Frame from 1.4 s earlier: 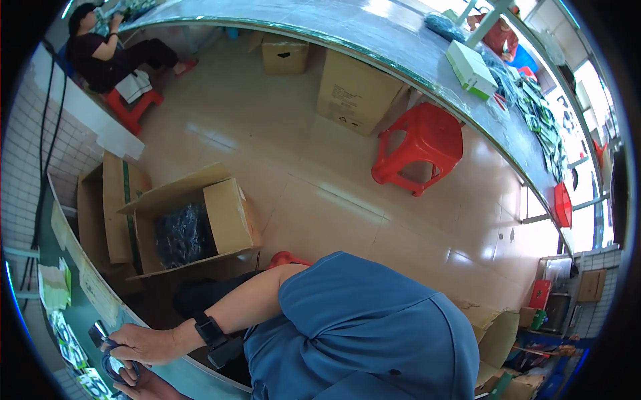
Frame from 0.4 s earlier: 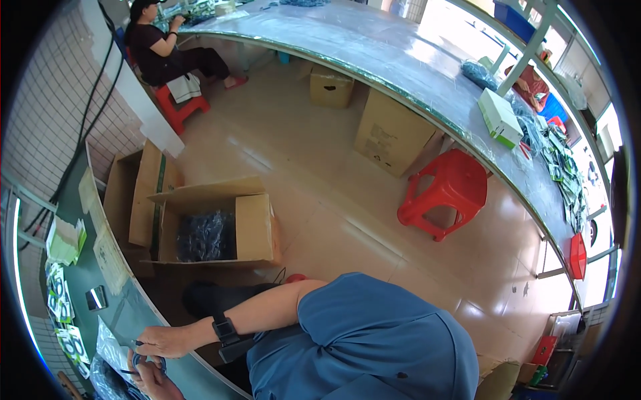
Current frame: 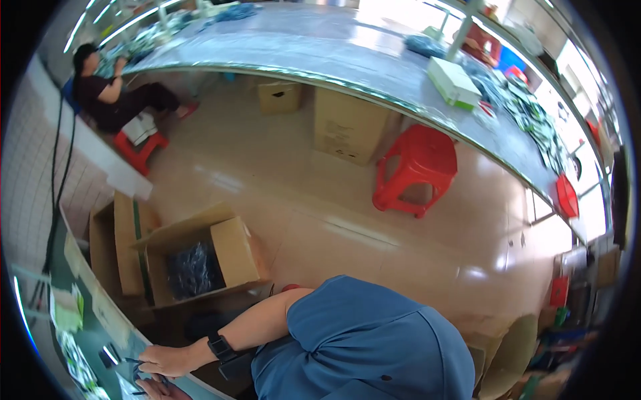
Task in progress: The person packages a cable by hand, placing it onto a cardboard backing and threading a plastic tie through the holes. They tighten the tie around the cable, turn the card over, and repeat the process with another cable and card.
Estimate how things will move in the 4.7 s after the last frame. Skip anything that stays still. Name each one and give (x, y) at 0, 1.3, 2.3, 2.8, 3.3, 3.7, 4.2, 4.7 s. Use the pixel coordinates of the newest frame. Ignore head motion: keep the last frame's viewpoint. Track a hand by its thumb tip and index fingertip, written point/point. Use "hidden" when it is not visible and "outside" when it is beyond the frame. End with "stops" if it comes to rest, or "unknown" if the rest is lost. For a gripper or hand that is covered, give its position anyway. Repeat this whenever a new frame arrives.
coiled blue USB cable: (146, 374) (171, 364) outside outside outside outside hidden hidden
left hand: (137, 380)/(151, 378) (163, 359)/(168, 357) outside outside outside outside unknown
right hand: (141, 365)/(154, 373) (179, 366)/(192, 369) outside outside outside outside unknown

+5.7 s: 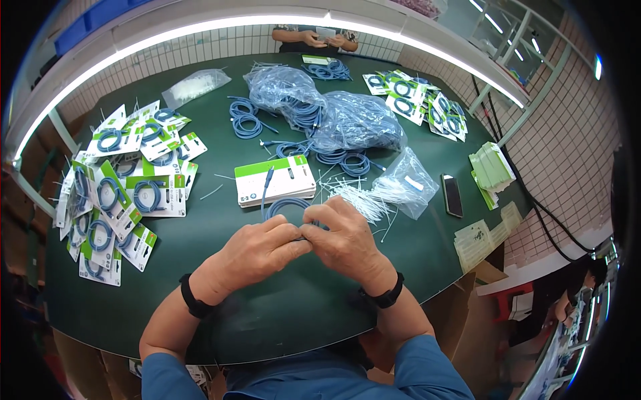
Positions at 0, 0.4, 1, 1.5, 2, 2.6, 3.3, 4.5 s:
coiled blue USB cable: (289, 215) (318, 226) (320, 204) (339, 175) (343, 162) (342, 167) (295, 207) (284, 217)
green and white backing card: (274, 178) (274, 178) (274, 178) (274, 178) (274, 172) (257, 173) (281, 244) (274, 227)
left hand: (289, 252)/(306, 245) (307, 255)/(326, 248) (313, 230)/(324, 222) (296, 195)/(294, 162) (286, 190)/(285, 156) (277, 183)/(279, 156) (285, 238)/(288, 235) (279, 235)/(286, 229)
right hand: (313, 238)/(304, 228) (333, 254)/(326, 240) (335, 225)/(333, 215) (345, 197)/(344, 186) (342, 179)/(343, 170) (344, 183)/(343, 175) (303, 223)/(303, 213) (293, 237)/(291, 228)

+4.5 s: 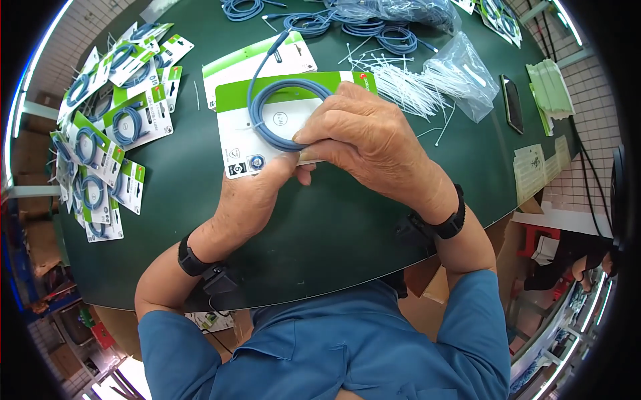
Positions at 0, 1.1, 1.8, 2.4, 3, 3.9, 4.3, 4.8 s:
coiled blue USB cable: (291, 114) (253, 133) (262, 124) (256, 96) (278, 88) hidden hidden hidden
green and white backing card: (292, 122) (250, 145) (261, 131) (266, 101) (306, 96) (332, 201) (330, 223) (317, 215)
white plastic zip tie: hidden hidden (354, 103) (367, 87) (407, 86) (352, 97) (357, 131) (324, 149)
left hand: (286, 148)/(300, 135) (245, 127)/(250, 124) (257, 123)/(259, 116) (251, 98)/(245, 84) (277, 90)/(273, 78) (301, 208)/(317, 182) (297, 226)/(318, 209) (296, 217)/(319, 202)
right hand: (312, 151)/(306, 135) (269, 170)/(259, 147) (273, 159)/(269, 140) (369, 91)/(372, 82) (400, 98)/(406, 91) (357, 119)/(353, 112) (350, 139)/(351, 128) (339, 162)/(340, 136)

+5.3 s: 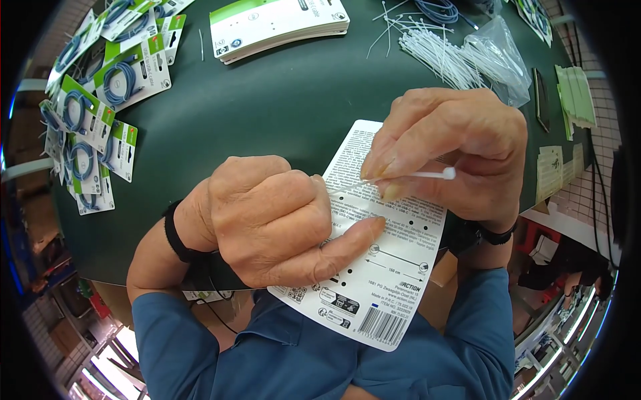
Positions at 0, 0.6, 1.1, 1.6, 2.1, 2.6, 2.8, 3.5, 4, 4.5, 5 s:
green and white backing card: (366, 235) (380, 256) outside hidden hidden outside outside outside outside outside outside
white plastic zip tie: (389, 178) (396, 190) (412, 152) hidden hidden (401, 59) (385, 36) (375, 94) (426, 116) (472, 113) outside
left hand: (331, 218)/(371, 213) (347, 230)/(383, 214) outside unknown
right hand: (387, 186)/(394, 172) (407, 177)/(413, 145) (450, 142)/(529, 167) (408, 17)/outside (329, 158)/(346, 275) (371, 15)/outside (357, 18)/outside (356, 68)/(358, 37) (366, 82)/(390, 56) (380, 67)/(428, 43) outside

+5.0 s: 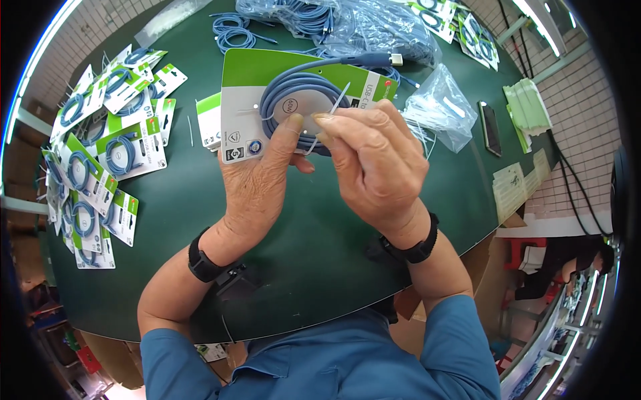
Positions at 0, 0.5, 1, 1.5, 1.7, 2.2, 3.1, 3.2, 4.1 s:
coiled blue USB cable: (303, 110) (291, 112) (287, 107) (300, 105) (311, 102) (331, 99) (366, 141) (364, 140) (358, 132)
green and white backing card: (306, 106) (287, 102) (279, 95) (286, 94) (312, 93) (335, 97) (373, 133) stops
white plastic zip tie: (327, 120) (296, 156) (291, 162) (297, 160) (302, 161) (331, 145) (361, 172) (359, 171) (357, 156)
left hand: (295, 118)/(287, 100) (280, 120)/(272, 106) (275, 119)/(266, 102) (287, 120)/(286, 114) (299, 113)/(297, 107) (319, 111)/(317, 101) (349, 139)/(345, 101) (349, 139)/(344, 103) (359, 140)/(355, 104)
right hand: (327, 126)/(331, 115) (306, 163)/(282, 159) (310, 162)/(295, 148) (309, 139)/(296, 133) (329, 151)/(311, 137) (354, 144)/(342, 118) (421, 154)/(375, 125) (413, 154)/(373, 128) (370, 140)/(368, 124)

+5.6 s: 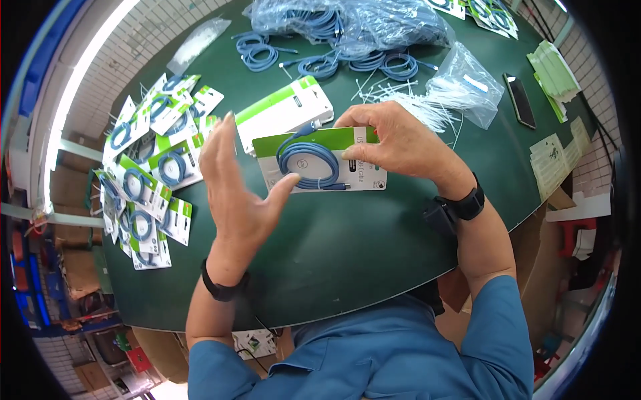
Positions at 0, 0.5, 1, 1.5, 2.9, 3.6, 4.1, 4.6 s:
coiled blue USB cable: (309, 165) (307, 188) (300, 174) (299, 167) (337, 161) (338, 167) (350, 175) (341, 181)
green and white backing card: (320, 160) (315, 185) (302, 168) (300, 162) (346, 155) (346, 160) (358, 169) (350, 176)
white plastic zip tie: (319, 184) (311, 203) (294, 158) (295, 152) (336, 144) (336, 147) (348, 155) (338, 162)
white plastic zip tie: hidden hidden hidden hidden (379, 118) (375, 108) (369, 131) (355, 136)
left hand: (278, 165)/(228, 119) (293, 190)/(292, 149) (285, 183)/(288, 167) (286, 176)/(287, 165) (320, 167)/(323, 158) (318, 173)/(321, 164) (330, 180)/(334, 172) (323, 186)/(327, 179)
right hand: (350, 152)/(341, 130) (312, 181)/(305, 162) (312, 171)/(316, 162) (310, 165)/(316, 155) (389, 118)/(391, 115) (377, 106)/(380, 105) (359, 117)/(359, 122) (352, 120)/(351, 127)

